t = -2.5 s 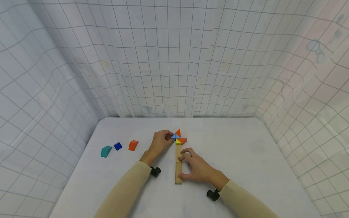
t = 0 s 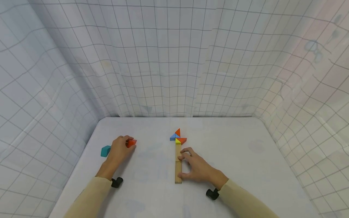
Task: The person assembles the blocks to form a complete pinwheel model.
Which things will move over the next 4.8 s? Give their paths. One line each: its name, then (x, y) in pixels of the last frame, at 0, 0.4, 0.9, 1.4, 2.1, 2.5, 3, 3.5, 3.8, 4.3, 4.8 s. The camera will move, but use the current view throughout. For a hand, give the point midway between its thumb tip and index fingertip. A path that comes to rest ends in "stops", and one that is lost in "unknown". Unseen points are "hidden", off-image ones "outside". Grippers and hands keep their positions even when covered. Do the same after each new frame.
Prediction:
orange triangular block: (131, 143) (132, 143) (134, 139) (135, 138) (140, 136) (145, 136) (151, 134) (159, 133) (162, 133) (166, 134) (167, 135)
left hand: (129, 143) (128, 143) (130, 139) (132, 137) (139, 135) (143, 135) (148, 132) (156, 133) (159, 134) (162, 135) (164, 135)

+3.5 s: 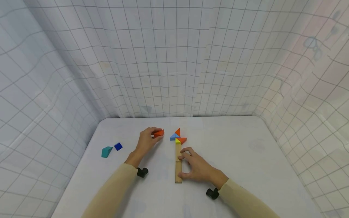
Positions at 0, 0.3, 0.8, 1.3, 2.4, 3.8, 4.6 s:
orange triangular block: (159, 133) (162, 133) (166, 134) (167, 135) stops
left hand: (156, 133) (159, 134) (162, 135) (164, 136) stops

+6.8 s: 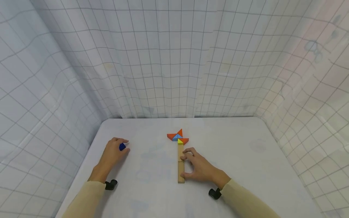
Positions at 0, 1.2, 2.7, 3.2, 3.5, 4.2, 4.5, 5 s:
small dark blue triangular block: (122, 147) (127, 148) (141, 148) (143, 147) (147, 145) (157, 146) (160, 145) (163, 145)
left hand: (123, 145) (126, 149) (139, 148) (141, 147) (144, 145) (154, 145) (157, 145) (161, 145)

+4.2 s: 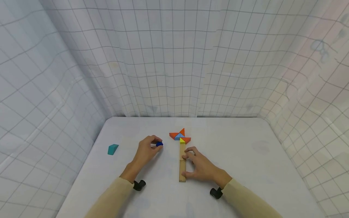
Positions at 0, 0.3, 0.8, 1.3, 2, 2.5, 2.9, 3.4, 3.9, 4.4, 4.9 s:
small dark blue triangular block: (159, 144) (162, 144) (165, 144) (168, 143) (174, 143) (176, 142) (177, 142) stops
left hand: (157, 144) (159, 144) (163, 144) (166, 143) (170, 144) (172, 144) (173, 144) stops

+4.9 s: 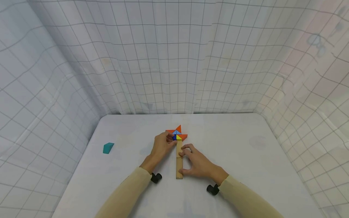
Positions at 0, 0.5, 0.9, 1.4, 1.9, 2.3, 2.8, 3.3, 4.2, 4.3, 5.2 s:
teal triangular block: (108, 148) (108, 148) (108, 148) (108, 148) (108, 148) (108, 148) (107, 146) (108, 146) (114, 142) (116, 141) (133, 142)
left hand: (170, 139) (169, 140) (161, 138) (143, 136) (126, 137) (111, 140) (104, 143) (103, 146) (110, 141) (112, 141) (131, 141)

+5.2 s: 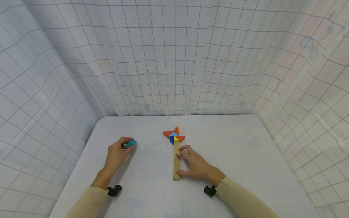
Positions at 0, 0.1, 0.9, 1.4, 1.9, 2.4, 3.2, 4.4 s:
teal triangular block: (131, 144) (133, 144) (148, 146) (153, 145) (159, 145) (163, 145) (168, 145) (170, 142)
left hand: (128, 143) (130, 143) (146, 145) (151, 144) (158, 145) (162, 145) (164, 144) (165, 143)

